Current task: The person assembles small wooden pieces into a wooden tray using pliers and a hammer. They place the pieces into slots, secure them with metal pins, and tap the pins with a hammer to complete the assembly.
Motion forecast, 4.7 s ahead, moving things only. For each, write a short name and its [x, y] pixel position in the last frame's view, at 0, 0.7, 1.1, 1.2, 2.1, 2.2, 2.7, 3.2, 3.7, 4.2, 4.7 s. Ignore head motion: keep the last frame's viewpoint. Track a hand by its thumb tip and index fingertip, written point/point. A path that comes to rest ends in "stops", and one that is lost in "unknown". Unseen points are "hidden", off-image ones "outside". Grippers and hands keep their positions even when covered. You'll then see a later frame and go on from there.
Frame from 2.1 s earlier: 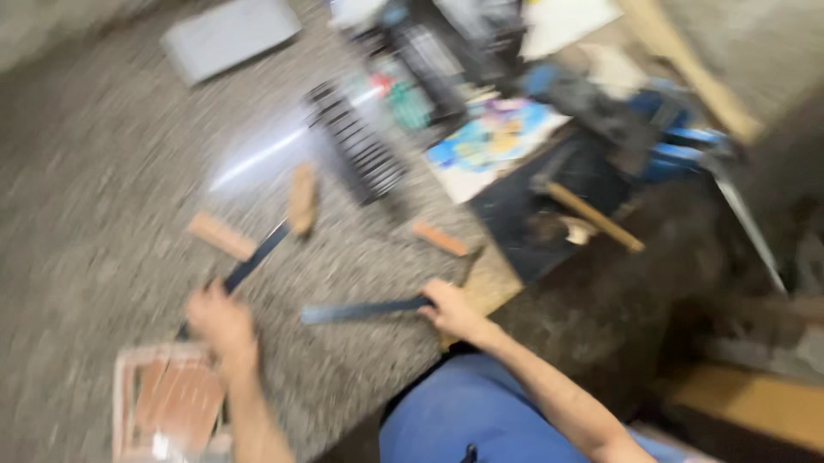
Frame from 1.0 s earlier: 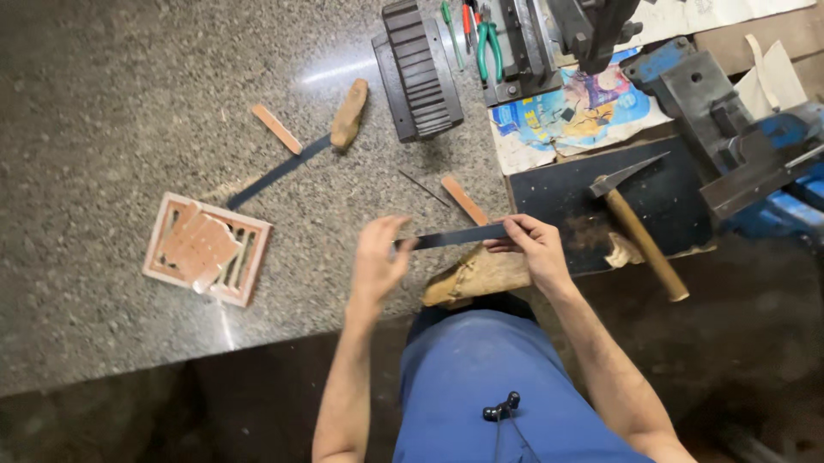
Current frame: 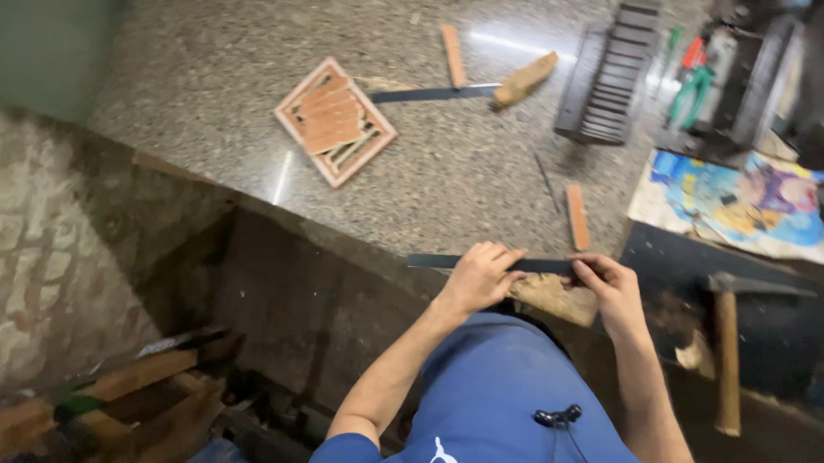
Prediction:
long dark steel strip: [496, 264] [420, 247] [415, 267] [426, 283] [446, 358] [447, 357] [455, 368] [405, 376] outside outside outside
left hand: [523, 278]/[526, 252] [442, 254]/[439, 233] [440, 266]/[429, 248] [452, 278]/[441, 265] [462, 346]/[443, 341] [462, 347]/[443, 341] [466, 364]/[450, 359] [406, 377]/[397, 376] outside outside outside
right hand: [578, 265]/[569, 259] [497, 234]/[491, 229] [473, 228]/[467, 226] [479, 238]/[471, 235] [450, 288]/[443, 288] [450, 288]/[444, 287] [443, 299]/[437, 299] [393, 309]/[389, 309] [301, 424]/[301, 427] outside outside

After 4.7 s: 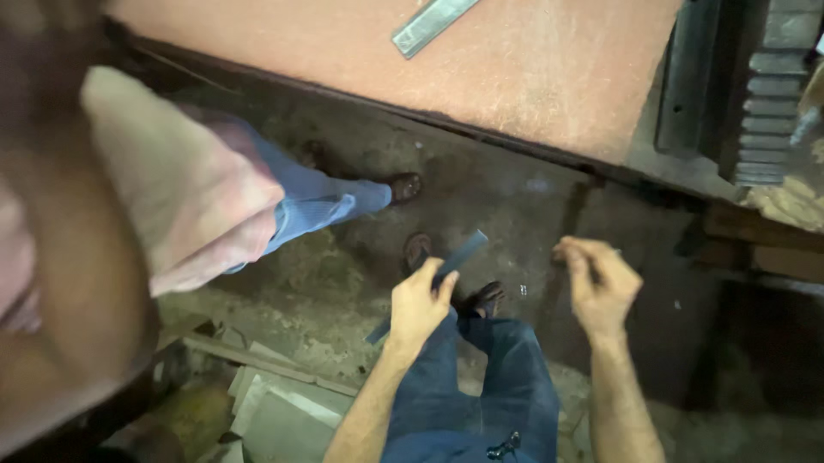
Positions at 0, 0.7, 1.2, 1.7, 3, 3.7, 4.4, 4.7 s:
long dark steel strip: [427, 286] [434, 214] [432, 273] [472, 363] outside outside outside outside
left hand: [454, 276]/[445, 268] [456, 209]/[444, 200] [465, 260]/[452, 250] [505, 343]/[487, 329] outside outside outside outside
right hand: [575, 248]/[571, 245] [603, 102]/[612, 88] [606, 90]/[607, 82] [592, 81]/[601, 69] outside outside outside outside

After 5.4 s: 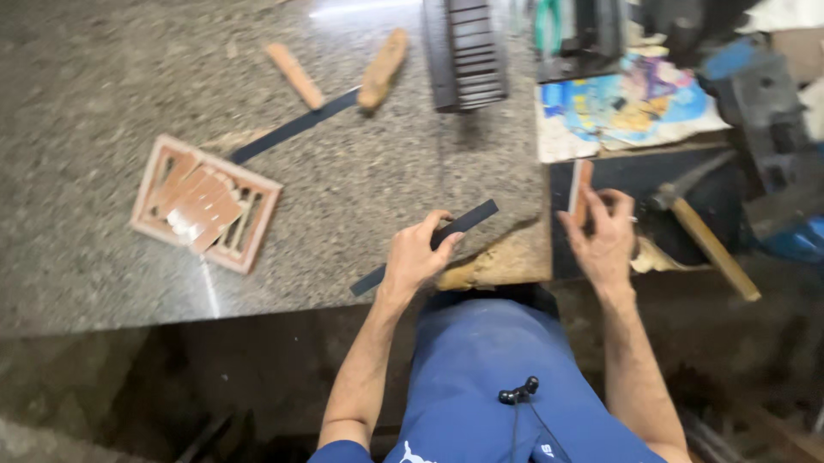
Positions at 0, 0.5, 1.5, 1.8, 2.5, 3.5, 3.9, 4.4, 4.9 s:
long dark steel strip: [425, 247] [495, 258] [488, 192] [494, 190] [496, 194] [488, 200] [544, 213] [534, 221] [540, 215]
wooden-handled hammer: [708, 242] [708, 242] [557, 167] [544, 148] [533, 148] [655, 221] [672, 243] stops
left hand: [460, 235]/[450, 218] [569, 246]/[560, 225] [485, 137]/[481, 130] [489, 133]/[487, 127] [491, 133]/[490, 129] [506, 158]/[507, 153] [546, 165]/[550, 187] [491, 147]/[526, 180] [505, 135]/[531, 153]
right hand: [563, 215]/[586, 189] [576, 233]/[563, 225] [553, 192]/[557, 144] [544, 177]/[542, 127] [535, 176]/[528, 131] [645, 231]/[668, 204] [562, 246]/[559, 230] [551, 258]/[544, 247] [551, 263]/[542, 248]

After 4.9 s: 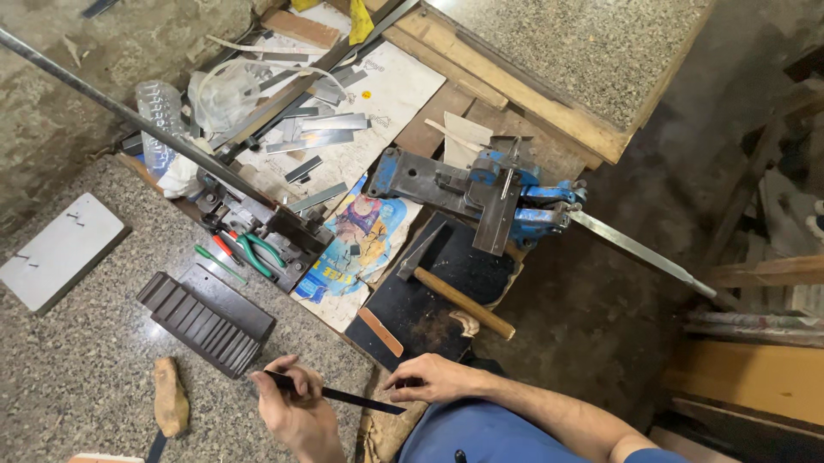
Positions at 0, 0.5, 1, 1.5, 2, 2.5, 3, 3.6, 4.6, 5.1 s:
left hand: [247, 382]/[288, 363] [249, 377]/[292, 358] [263, 361]/[309, 361] [283, 351]/[321, 351] [299, 345]/[332, 353] [314, 365]/[301, 363] [528, 313]/[527, 301] [647, 262]/[629, 277] [730, 68]/[717, 75] outside
right hand: [393, 400]/[385, 389] [392, 395]/[384, 384] [393, 384]/[388, 372] [398, 379]/[391, 368] [405, 361]/[401, 348] [462, 348]/[460, 335] [654, 338]/[650, 322] [812, 142]/[800, 136] outside outside

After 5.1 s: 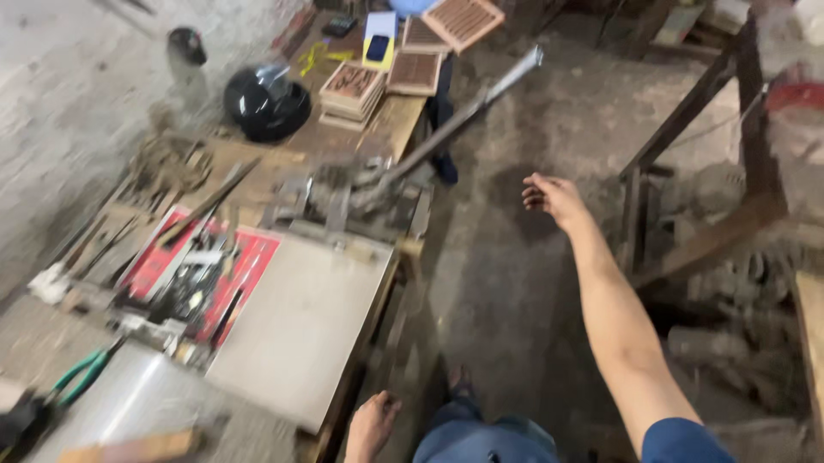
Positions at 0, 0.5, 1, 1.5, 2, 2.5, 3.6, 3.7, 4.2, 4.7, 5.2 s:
wooden tray with steel-edged slots: [462, 18] [462, 18] [462, 18] [462, 18] [477, 29] [520, 100] outside outside hidden hidden hidden
left hand: [398, 405]/[393, 403] [428, 328]/[424, 330] [469, 316]/[466, 317] [483, 313]/[480, 315] [493, 297]/[488, 299] [501, 311]/[496, 314] outside outside unknown
right hand: [534, 169]/[523, 175] [495, 27]/[489, 46] [490, 36]/[480, 57] [493, 8]/[472, 28] [525, 37]/[511, 41] [588, 86]/[579, 87] outside outside outside unknown

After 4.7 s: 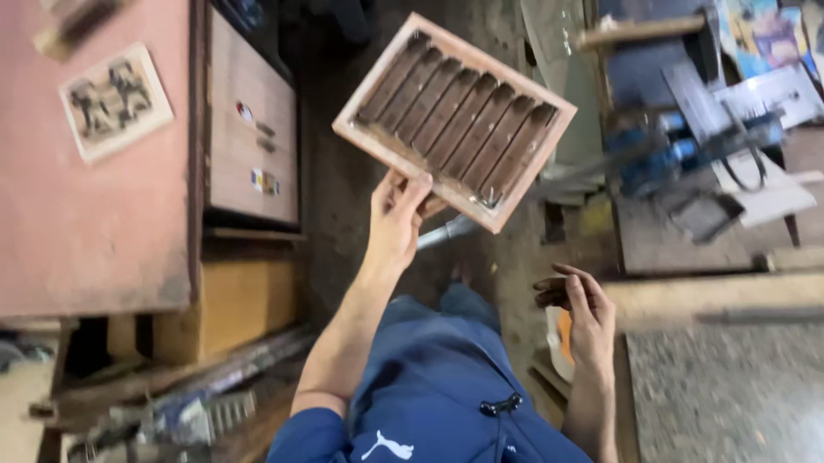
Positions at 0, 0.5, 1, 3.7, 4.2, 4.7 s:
wooden tray with steel-edged slots: [455, 122] outside outside outside stops
left hand: [422, 178]/[424, 168] [398, 34]/[403, 27] outside outside outside outside
right hand: [571, 280]/[555, 269] [488, 181]/[496, 188] [496, 192]/[501, 197] outside outside outside

